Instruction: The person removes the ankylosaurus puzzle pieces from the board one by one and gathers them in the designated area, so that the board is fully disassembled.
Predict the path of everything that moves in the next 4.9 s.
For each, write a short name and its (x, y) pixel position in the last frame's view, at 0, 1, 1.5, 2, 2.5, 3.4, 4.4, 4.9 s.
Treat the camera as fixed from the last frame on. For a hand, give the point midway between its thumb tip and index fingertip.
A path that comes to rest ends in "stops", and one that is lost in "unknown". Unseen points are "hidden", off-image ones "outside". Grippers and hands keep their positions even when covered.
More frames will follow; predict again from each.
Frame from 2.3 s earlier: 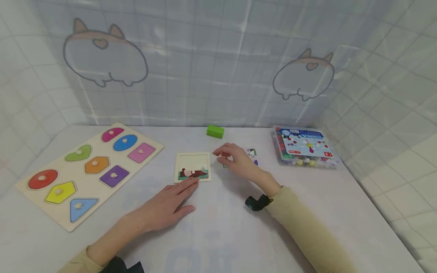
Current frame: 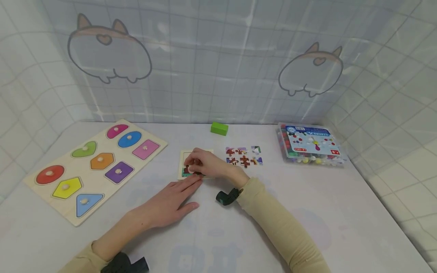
green and brown corner puzzle piece: (187, 171) (188, 170) (189, 166) (190, 165) (199, 162) (236, 166) (234, 173) (233, 173)
right hand: (180, 168) (180, 167) (180, 164) (182, 159) (193, 155) (230, 160) (228, 169) (227, 174)

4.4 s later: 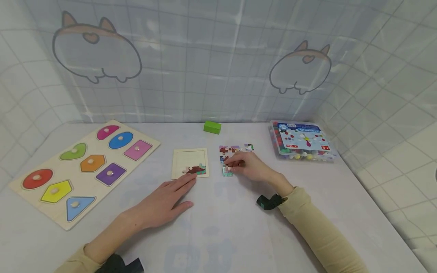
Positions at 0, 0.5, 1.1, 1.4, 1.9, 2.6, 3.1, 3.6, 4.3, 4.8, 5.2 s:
right hand: (221, 168) (220, 172) (220, 173) (221, 173) (220, 173) (220, 173) (218, 167) (188, 161) (184, 167) stops

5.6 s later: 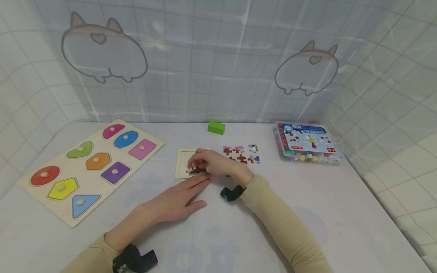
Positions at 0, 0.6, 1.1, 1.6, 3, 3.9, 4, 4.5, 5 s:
brown dinosaur belly edge puzzle piece: (195, 170) (194, 169) (195, 170) (194, 169) (238, 160) (248, 168) (247, 168) (246, 171) (245, 172)
right hand: (189, 167) (185, 169) (185, 169) (184, 167) (228, 157) (243, 167) (242, 168) stops

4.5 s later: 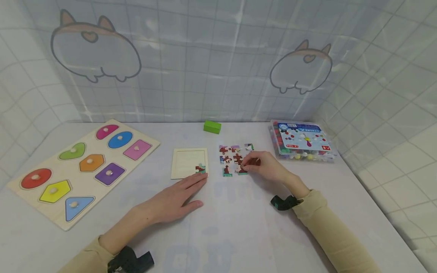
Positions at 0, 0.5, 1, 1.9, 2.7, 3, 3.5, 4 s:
right hand: (237, 168) (237, 170) (236, 172) (236, 172) (236, 172) (236, 170) (213, 159) (189, 164)

